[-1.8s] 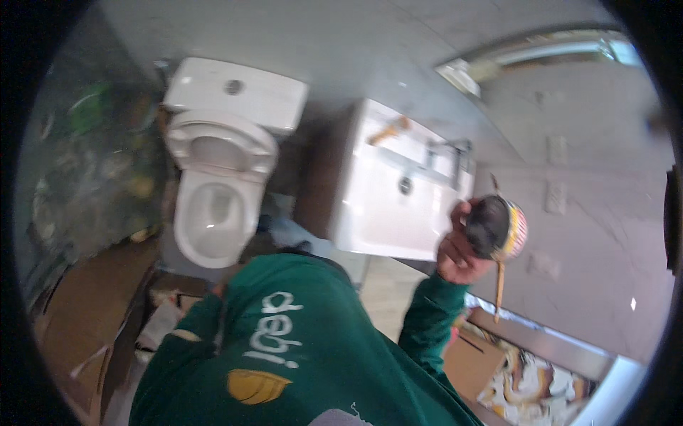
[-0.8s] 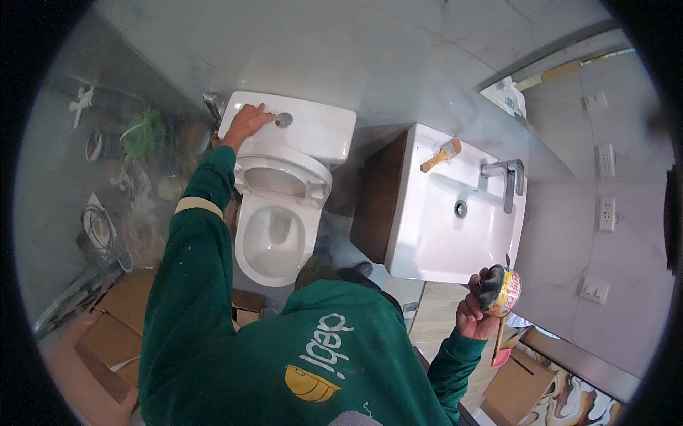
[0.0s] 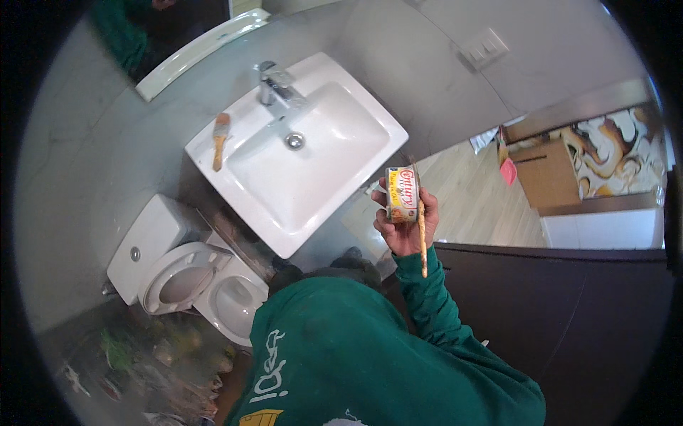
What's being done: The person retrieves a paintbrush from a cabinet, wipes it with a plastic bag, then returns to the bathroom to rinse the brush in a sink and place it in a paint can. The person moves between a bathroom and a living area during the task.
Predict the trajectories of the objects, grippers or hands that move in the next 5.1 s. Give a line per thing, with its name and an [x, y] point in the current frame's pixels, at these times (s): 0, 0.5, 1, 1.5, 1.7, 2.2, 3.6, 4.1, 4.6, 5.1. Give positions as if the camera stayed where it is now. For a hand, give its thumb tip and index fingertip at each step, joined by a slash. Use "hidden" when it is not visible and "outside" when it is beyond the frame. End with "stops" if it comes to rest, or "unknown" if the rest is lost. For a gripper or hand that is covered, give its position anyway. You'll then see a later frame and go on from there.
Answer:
small open tuna can: [402, 195] [478, 218] [503, 215] [518, 187] [518, 173] [527, 140] [437, 23] [393, 9] outside [361, 1]
long thin paintbrush: [422, 222] [565, 222] [586, 199] [606, 168] [594, 155] [586, 130] outside outside outside outside
left hand: [267, 323]/[274, 326] [310, 303]/[318, 306] [412, 213]/[403, 207] [520, 186]/[510, 175] [519, 172]/[511, 170] [527, 143]/[521, 143] [441, 26]/[438, 29] [399, 11]/[397, 14] outside/[364, 0] outside/[362, 4]
right hand: [428, 188]/[391, 176] [494, 220]/[476, 211] [515, 220]/[503, 211] [526, 190]/[517, 185] [521, 174]/[515, 169] [533, 139]/[527, 137] [458, 21]/[456, 25] outside/[396, 1] [346, 11]/[345, 12] [296, 33]/[295, 35]

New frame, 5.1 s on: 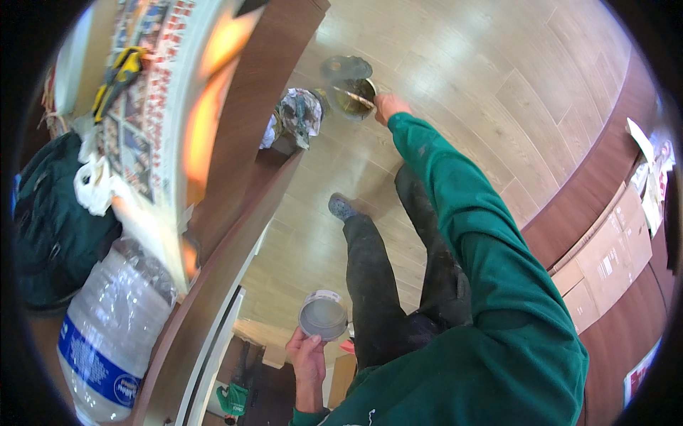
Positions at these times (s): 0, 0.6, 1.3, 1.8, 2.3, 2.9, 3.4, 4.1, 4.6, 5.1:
small open tuna can: [323, 316] [343, 298] [338, 303] [328, 323] [348, 331] [312, 367] [279, 395] [404, 267] [428, 186] [417, 199]
long thin paintbrush: [357, 99] [349, 78] [396, 72] stops
white cloth rag: [267, 132] [267, 132] [267, 132] [267, 132] [267, 132] [267, 132] [267, 132] [267, 132] [267, 132] [245, 127]
left hand: [315, 336]/[314, 317] [338, 316]/[337, 301] [330, 326]/[331, 307] [319, 355]/[320, 333] [333, 367]/[338, 349] [311, 389]/[313, 382] [277, 414]/[280, 405] [383, 289]/[383, 282] [284, 146]/[284, 150] [272, 138]/[268, 137]
right hand: [381, 110]/[380, 107] [367, 87]/[368, 85] [455, 164]/[455, 153] [478, 198]/[478, 194] [508, 202]/[506, 200] [512, 172]/[511, 171] [520, 168]/[517, 165] [424, 270]/[416, 253] [441, 190]/[437, 185] [427, 202]/[425, 196]

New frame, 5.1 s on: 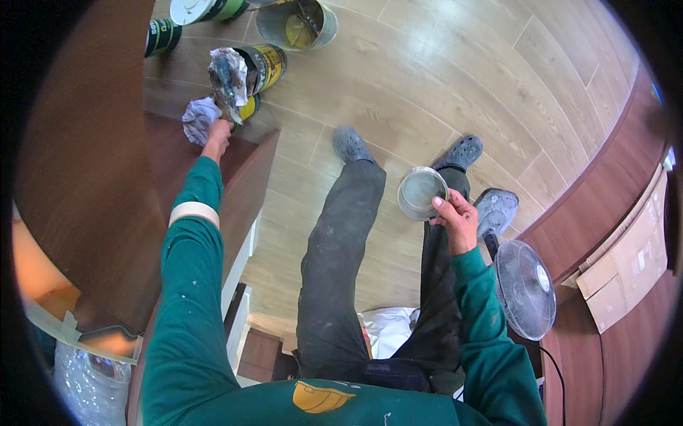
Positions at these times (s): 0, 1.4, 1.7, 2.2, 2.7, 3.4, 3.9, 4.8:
small open tuna can: [423, 193] hidden hidden outside outside [289, 424] [283, 409] [266, 398]
white cloth rag: [200, 120] hidden outside outside outside outside [290, 423] [270, 409]
left hand: [233, 127]/[230, 127] outside outside outside outside outside [288, 413]/[292, 413] [269, 403]/[270, 400]

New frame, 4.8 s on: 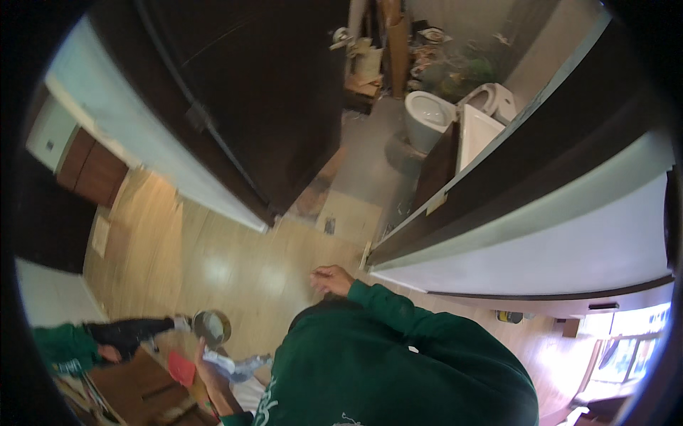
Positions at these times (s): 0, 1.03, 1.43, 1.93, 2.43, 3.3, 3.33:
small open tuna can: [211, 327] [363, 116] [400, 84] [436, 63] [452, 61] [505, 116] [507, 118]
white cloth rag: [235, 366] [331, 152] [397, 152] [434, 181] [470, 144] [463, 128] [465, 127]
left hand: [200, 337]/[207, 336] [351, 114]/[351, 125] [390, 79]/[392, 92] [430, 59]/[430, 68] [446, 56]/[446, 63] [502, 108]/[498, 112] [504, 111]/[501, 114]
right hand: [311, 276]/[310, 279] [327, 151]/[347, 141] [391, 149]/[393, 149] [450, 183]/[438, 178] [488, 151]/[478, 143] [477, 134]/[476, 143] [477, 131]/[477, 141]

